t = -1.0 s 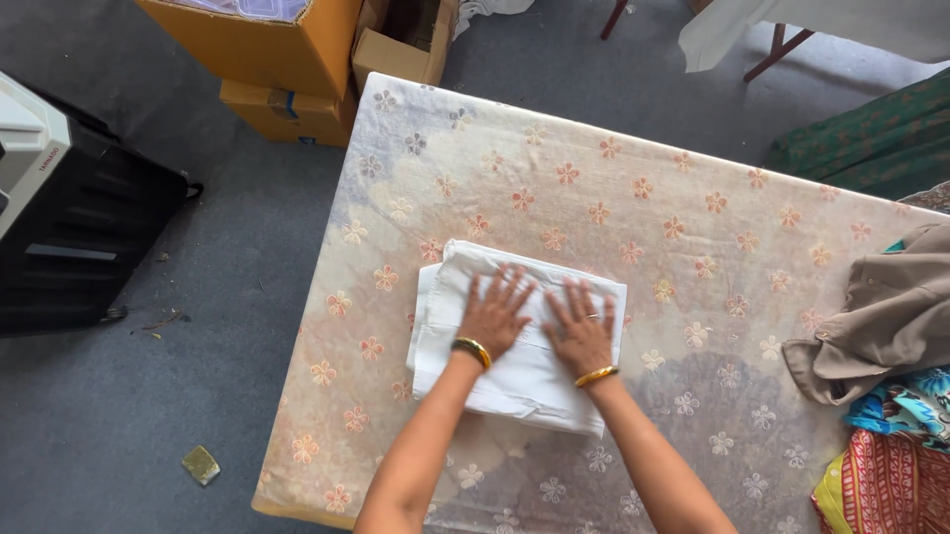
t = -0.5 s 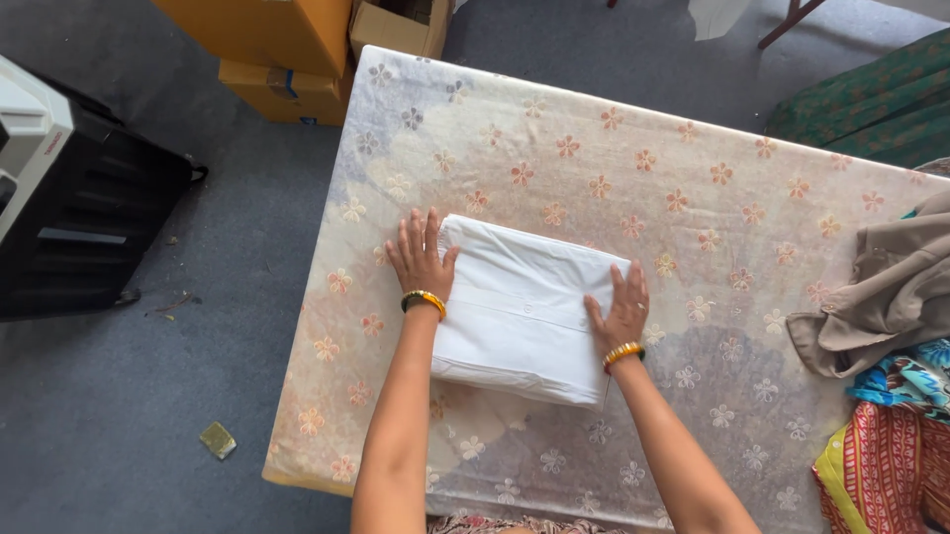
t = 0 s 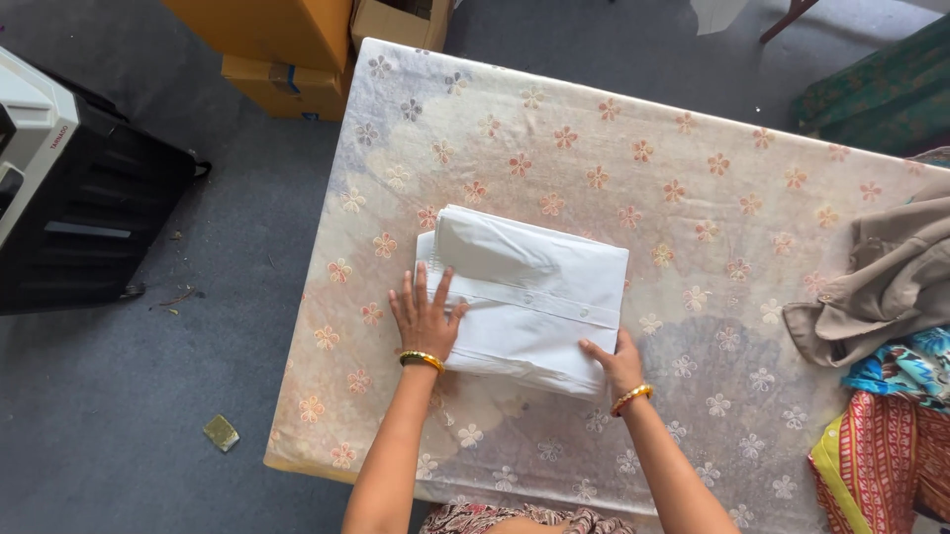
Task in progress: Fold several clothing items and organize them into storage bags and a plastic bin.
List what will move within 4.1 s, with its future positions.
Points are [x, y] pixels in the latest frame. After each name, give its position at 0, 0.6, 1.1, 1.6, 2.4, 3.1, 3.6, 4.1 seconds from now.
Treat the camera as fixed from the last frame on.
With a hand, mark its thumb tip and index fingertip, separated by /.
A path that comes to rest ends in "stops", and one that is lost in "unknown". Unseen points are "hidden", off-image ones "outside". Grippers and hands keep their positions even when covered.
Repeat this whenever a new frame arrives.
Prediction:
white folded collared shirt: [525, 303] [734, 305] [590, 291] [559, 279] [562, 281] [571, 284] [580, 336] [589, 340]
left hand: [466, 304]/[449, 268] [675, 324]/[695, 295] [476, 336]/[515, 321] [495, 266]/[475, 251] [529, 339]/[508, 324] [533, 330]/[501, 318] [541, 370]/[521, 353] [535, 299]/[518, 279]
right hand: [583, 342]/[597, 325] [686, 350]/[705, 303] [556, 327]/[558, 307] [643, 291]/[654, 264] [658, 286]/[664, 279] [639, 303]/[640, 295] [673, 377]/[663, 372] [641, 319]/[641, 302]

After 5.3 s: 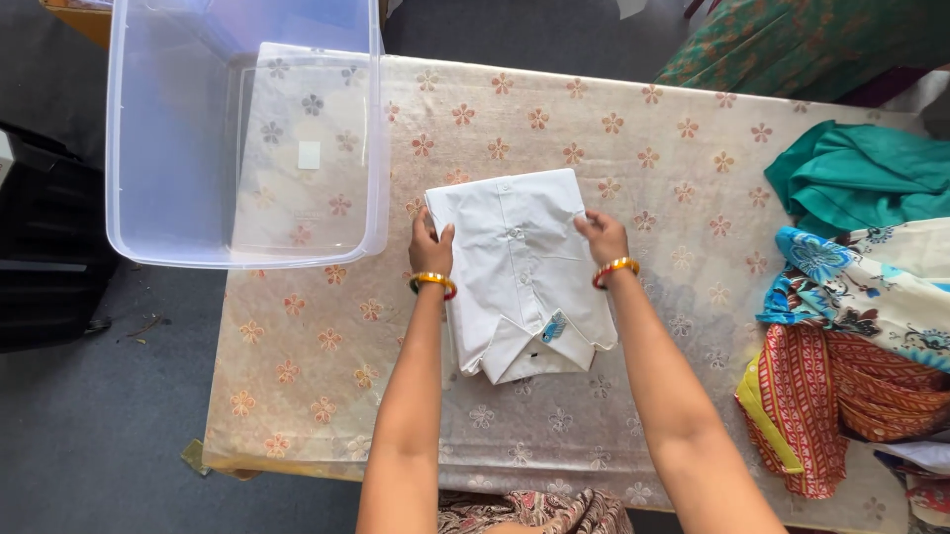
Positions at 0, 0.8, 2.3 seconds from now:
left hand: [452, 227]/[426, 212] [443, 192]/[423, 164] [463, 336]/[445, 314]
right hand: [575, 222]/[580, 212] [561, 183]/[563, 180] [589, 331]/[602, 313]

